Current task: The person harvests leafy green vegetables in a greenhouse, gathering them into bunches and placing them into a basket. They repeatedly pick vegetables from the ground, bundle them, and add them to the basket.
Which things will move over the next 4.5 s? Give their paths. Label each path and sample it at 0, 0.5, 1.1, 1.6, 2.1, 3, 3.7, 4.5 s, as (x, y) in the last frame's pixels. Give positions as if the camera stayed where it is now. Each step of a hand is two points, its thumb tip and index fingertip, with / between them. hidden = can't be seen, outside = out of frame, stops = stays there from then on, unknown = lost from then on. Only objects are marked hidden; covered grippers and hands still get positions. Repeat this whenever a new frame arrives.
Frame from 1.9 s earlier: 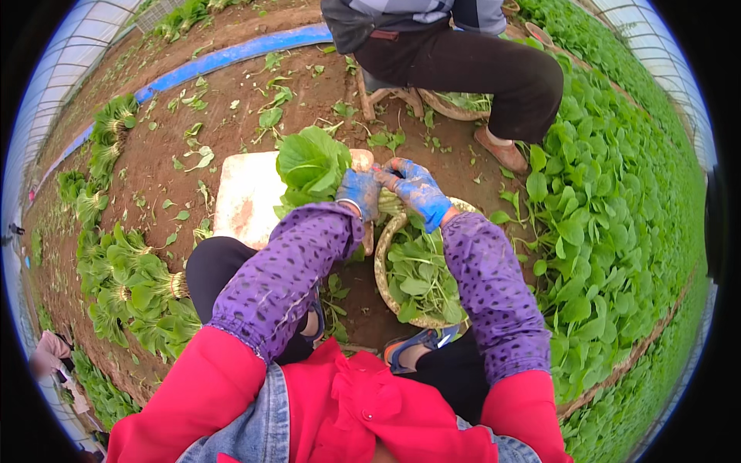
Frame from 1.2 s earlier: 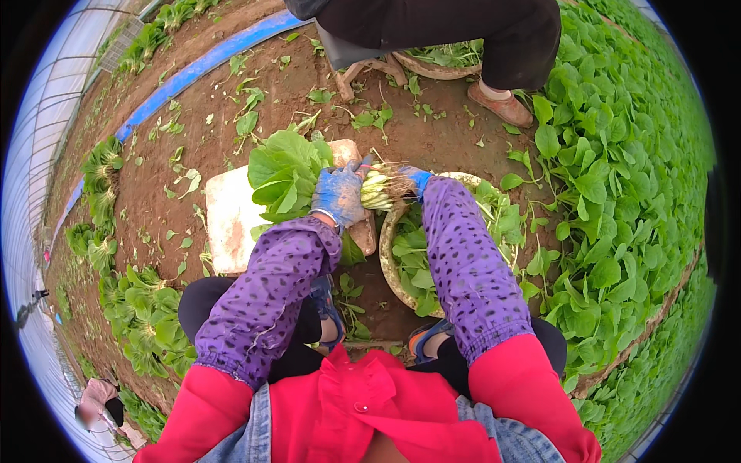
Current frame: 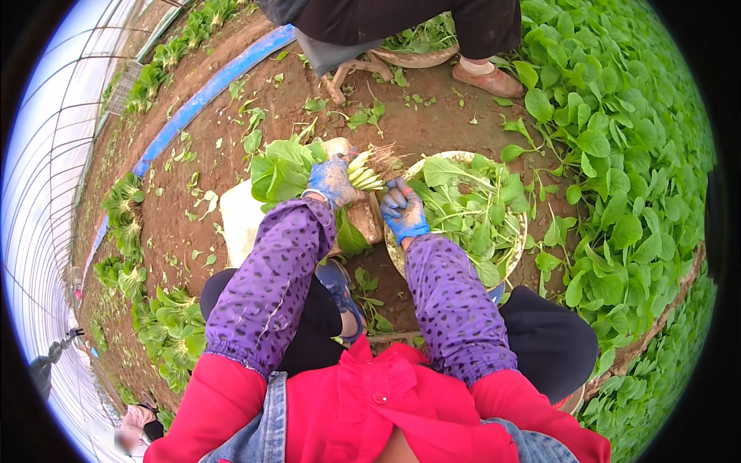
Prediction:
large bunch of leafy greens with red band: (313, 174) (311, 173) (314, 171) (307, 181) (341, 198) (380, 178) (354, 204) (360, 215)
left hand: (363, 198)/(349, 155) (363, 196)/(359, 148) (367, 197)/(360, 148) (361, 211)/(359, 174) (306, 145)/(320, 125) (384, 150)/(343, 87) (293, 132)/(325, 88) (326, 167)/(363, 112)
right hand: (405, 178)/(393, 181) (399, 179)/(388, 161) (380, 212)/(372, 197) (355, 179)/(349, 169) (346, 154)/(363, 109) (376, 200)/(397, 92) (361, 211)/(375, 118) (366, 163)/outside

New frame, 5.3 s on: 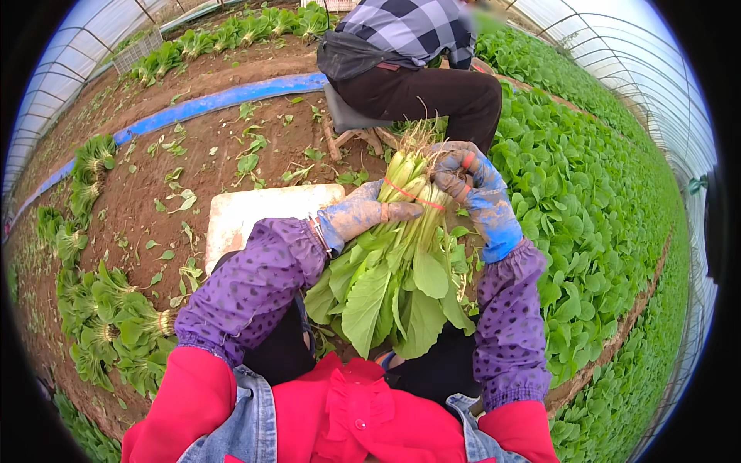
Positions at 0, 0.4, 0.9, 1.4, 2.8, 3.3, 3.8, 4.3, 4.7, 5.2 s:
large bunch of leafy greens with red band: (396, 243) (398, 247) (396, 251) (389, 247) (391, 219) (194, 132) (172, 302) (142, 317) hidden hidden
left hand: (420, 216)/(425, 195) (421, 213)/(431, 202) (421, 209)/(431, 200) (421, 217)/(424, 199) (409, 195)/(404, 163) (143, 140)/(143, 117) (196, 321)/(195, 297) (243, 300)/(227, 278) (240, 237)/(225, 230) (267, 146)/(264, 127)
right hand: (439, 180)/(445, 163) (443, 172)/(452, 170) (458, 160)/(460, 155) (436, 178)/(439, 166) (406, 191)/(420, 158) (473, 136)/(452, 111) (410, 170)/(397, 149) (469, 195)/(461, 193) (497, 236)/(495, 239) (452, 304)/(446, 312)

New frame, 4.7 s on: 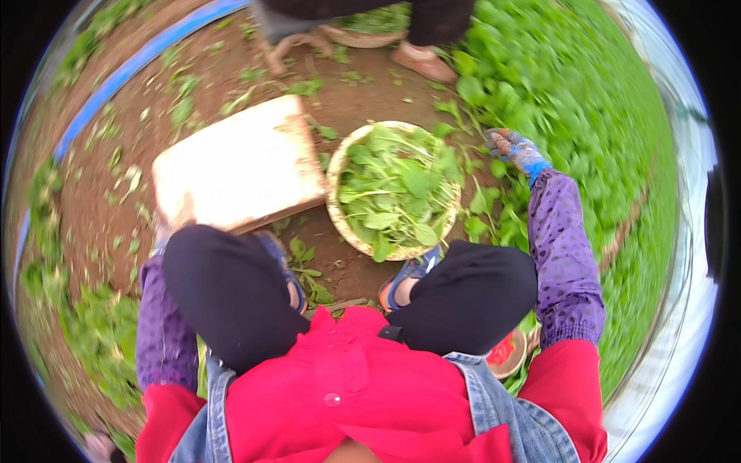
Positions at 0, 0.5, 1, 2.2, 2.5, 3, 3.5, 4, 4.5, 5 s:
small loose bunch of leafy greens: hidden hidden (516, 228) (516, 229) (519, 232) (515, 156) (446, 99) (384, 98) (396, 99) (405, 107)
left hand: (188, 199)/(174, 195) (179, 89)/(174, 69) (361, 137)/(351, 95) (356, 160)/(360, 109) (351, 159)/(356, 116) (412, 187)/(419, 141) (440, 138)/(424, 94) (384, 119)/(371, 82) (399, 122)/(386, 90) (418, 129)/(406, 109)
right hand: (491, 136)/(488, 138) (445, 216)/(439, 224) (492, 232)/(495, 228) (493, 237)/(493, 236) (491, 230)/(494, 224) (514, 146)/(503, 130) (509, 35)/(484, 15) (488, 59)/(475, 60) (461, 70)/(454, 68) (469, 68)/(451, 65)

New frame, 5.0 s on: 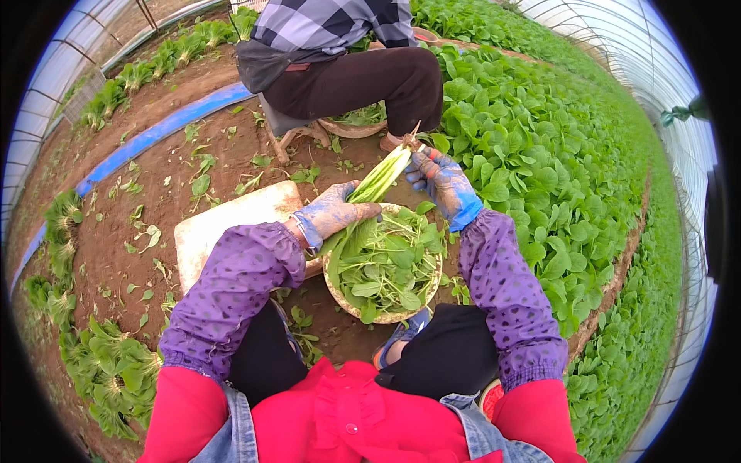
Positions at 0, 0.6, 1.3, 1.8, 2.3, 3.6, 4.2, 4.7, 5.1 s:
small loose bunch of leafy greens: (366, 194) (364, 185) (368, 245) (350, 240) (358, 245) (323, 204) (360, 218) (382, 220) (360, 231)
left hand: (380, 210)/(374, 195) (367, 199)/(363, 171) (382, 198)/(384, 213) (346, 198)/(347, 206) (357, 207)/(355, 213) (383, 200)/(377, 179) (382, 168)/(393, 174) (385, 170)/(402, 166) (351, 171)/(360, 175)
right hand: (418, 155)/(408, 154) (425, 158)/(411, 146) (445, 204)/(430, 206) (505, 303)/(505, 305) (483, 321)/(485, 320) (460, 130)/(443, 130) (417, 165)/(414, 149) (386, 189)/(385, 169) (446, 272)/(444, 275)

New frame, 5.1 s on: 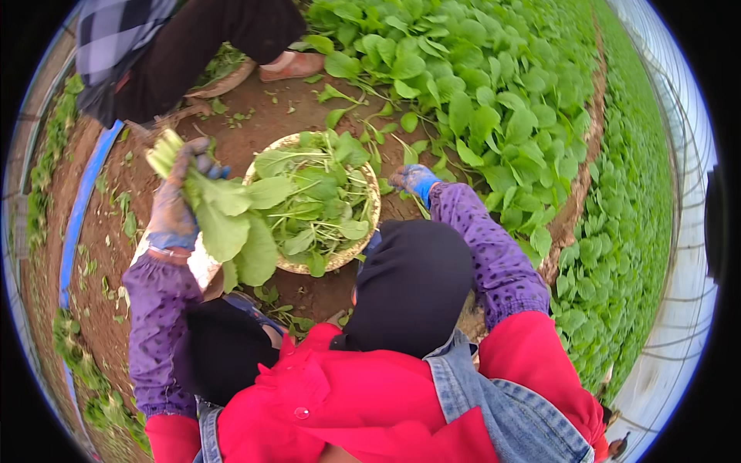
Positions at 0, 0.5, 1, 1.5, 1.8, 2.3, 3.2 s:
small loose bunch of leafy greens: (218, 211) (216, 220) (247, 216) (218, 179) (173, 197) (163, 205) (204, 187)
left hand: (184, 149)/(205, 142) (192, 167)/(209, 159) (237, 167)/(255, 166) (224, 139)/(246, 136) (203, 167)/(188, 150) (193, 177)/(187, 152) (156, 133)/(196, 118)
right hand: (390, 178)/(391, 181) (463, 202)/(469, 195) (429, 176)/(428, 170) (217, 43)/(202, 42) (246, 15)/(234, 21) (233, 77)/(239, 72) (177, 141)/(168, 115)

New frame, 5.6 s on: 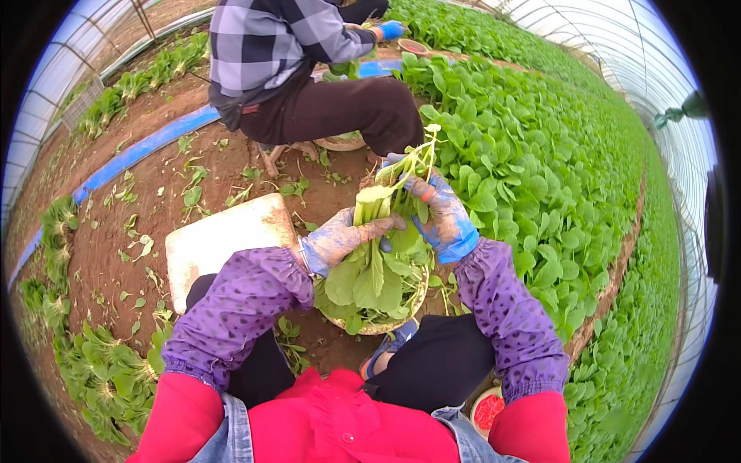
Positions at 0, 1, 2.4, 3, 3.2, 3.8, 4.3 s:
small loose bunch of leafy greens: (370, 241) (307, 224) (330, 225) (310, 236) (315, 234) (320, 236) (366, 247)
single leafy green plant: hidden hidden hidden hidden (542, 285) (521, 291) (524, 302)
left hand: (391, 225)/(399, 224) (349, 224)/(341, 204) (345, 186)/(358, 190) (294, 176)/(307, 180) (297, 176)/(305, 182) (309, 181)/(316, 189) (364, 213)/(364, 218)
right hand: (417, 174)/(398, 160) (410, 179)/(406, 179) (385, 222)/(381, 199) (474, 264)/(470, 268) (511, 286)/(511, 285) (493, 301)/(493, 301) (490, 289)/(491, 285)

